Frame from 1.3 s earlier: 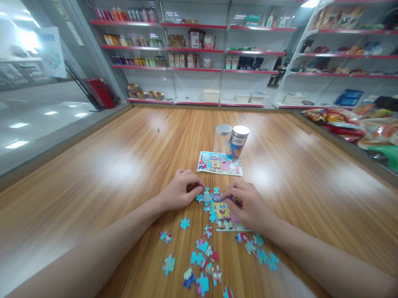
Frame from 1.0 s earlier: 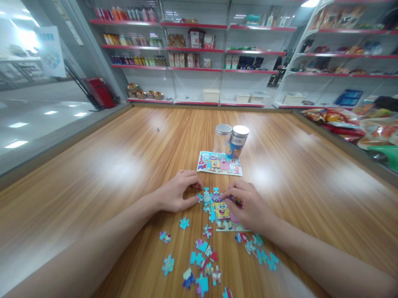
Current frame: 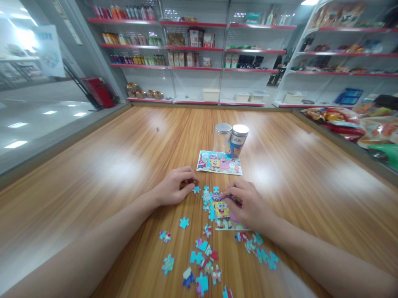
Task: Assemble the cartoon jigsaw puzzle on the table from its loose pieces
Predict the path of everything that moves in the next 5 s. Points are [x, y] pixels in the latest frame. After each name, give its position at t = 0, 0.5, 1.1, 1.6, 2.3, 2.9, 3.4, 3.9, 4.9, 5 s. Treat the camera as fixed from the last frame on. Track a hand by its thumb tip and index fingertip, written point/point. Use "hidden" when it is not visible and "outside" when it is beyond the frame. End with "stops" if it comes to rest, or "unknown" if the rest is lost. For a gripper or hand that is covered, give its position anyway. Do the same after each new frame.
turquoise puzzle piece: [197, 190] [199, 192] [210, 191] [210, 191] [211, 194] [211, 190] [211, 189] [213, 189] hidden hidden
left hand: [196, 187]/[200, 188] [199, 190]/[199, 189] [207, 187]/[208, 186] [207, 188]/[210, 187] [200, 187]/[210, 192] [200, 188]/[210, 195] [199, 188]/[210, 193] [200, 190]/[214, 195] [209, 205]/[216, 207] [209, 205]/[216, 206]
right hand: [228, 199]/[222, 200] [228, 199]/[222, 200] [226, 204]/[213, 193] [223, 207]/[211, 194] [223, 207]/[213, 201] [223, 206]/[214, 194] [223, 206]/[213, 194] [233, 194]/[226, 184] [245, 187]/[237, 181] [244, 186]/[237, 180]

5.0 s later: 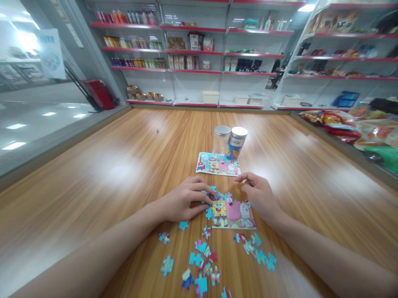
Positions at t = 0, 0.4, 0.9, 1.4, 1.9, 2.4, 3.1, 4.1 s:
red, white and blue puzzle piece: [206, 232] [206, 232] [206, 232] [206, 232] [206, 232] [206, 232] [206, 232] [202, 221]
left hand: [208, 206]/[216, 207] [207, 205]/[215, 206] [201, 196]/[212, 197] [181, 186]/[187, 190] [184, 186]/[189, 191] [184, 185]/[190, 191] [190, 190]/[196, 195] [198, 211]/[206, 213]
right hand: [243, 188]/[236, 182] [232, 187]/[231, 187] [230, 191]/[229, 191] stops

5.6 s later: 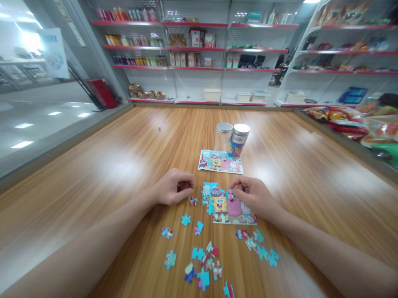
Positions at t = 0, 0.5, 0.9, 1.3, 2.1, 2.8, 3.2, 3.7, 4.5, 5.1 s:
red, white and blue puzzle piece: [193, 201] [197, 196] [195, 197] [198, 195] [197, 194] [193, 190] [195, 190] stops
left hand: [193, 194]/[190, 194] [196, 198]/[194, 195] [194, 202]/[194, 195] [196, 198]/[194, 193] [196, 198]/[193, 192] [192, 188]/[193, 187] [193, 191]/[196, 186] [194, 192]/[194, 188] [195, 193]/[197, 190] [196, 193]/[197, 189]

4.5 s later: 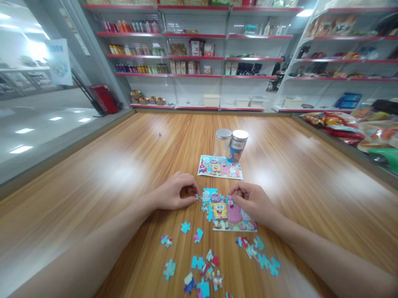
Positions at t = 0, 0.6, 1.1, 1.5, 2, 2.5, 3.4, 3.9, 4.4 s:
red, white and blue puzzle piece: [198, 197] [197, 196] [194, 207] [193, 206] [194, 207] [196, 208] [198, 207] [196, 208] [193, 208]
left hand: [195, 199]/[196, 195] [196, 199]/[197, 195] [196, 203]/[193, 201] [193, 203]/[193, 201] [195, 205]/[192, 205] [197, 212]/[193, 207] [197, 211]/[195, 205] [196, 212]/[194, 206] [195, 206]/[196, 203]

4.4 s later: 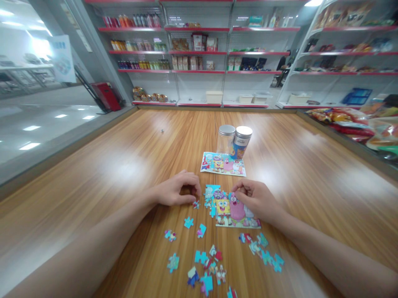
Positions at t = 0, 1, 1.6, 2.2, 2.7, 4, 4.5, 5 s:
red, white and blue puzzle piece: [196, 204] [194, 207] [196, 206] [196, 204] [197, 205] [207, 209] stops
left hand: [198, 202]/[198, 199] [193, 211]/[194, 207] [194, 210]/[195, 205] [197, 212]/[192, 205] [195, 210]/[194, 206] [208, 221]/[202, 207] [206, 219]/[209, 211] [205, 216]/[209, 209]

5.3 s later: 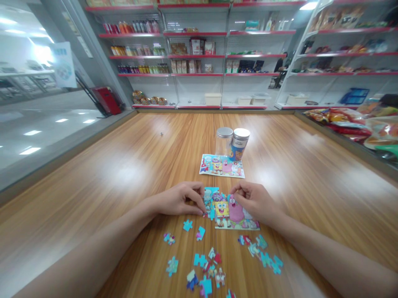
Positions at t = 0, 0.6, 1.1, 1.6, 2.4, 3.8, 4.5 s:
left hand: [204, 216]/[208, 215] [204, 216]/[212, 212] [204, 213]/[207, 211] [205, 209]/[208, 202] [206, 211]/[212, 199] [204, 206]/[215, 200] [206, 207]/[216, 200]
right hand: [235, 196]/[232, 196] [235, 196]/[232, 197] [235, 198]/[231, 199] [237, 199]/[232, 201] [226, 214]/[221, 216] [232, 211]/[228, 212] [226, 296]/[243, 269]

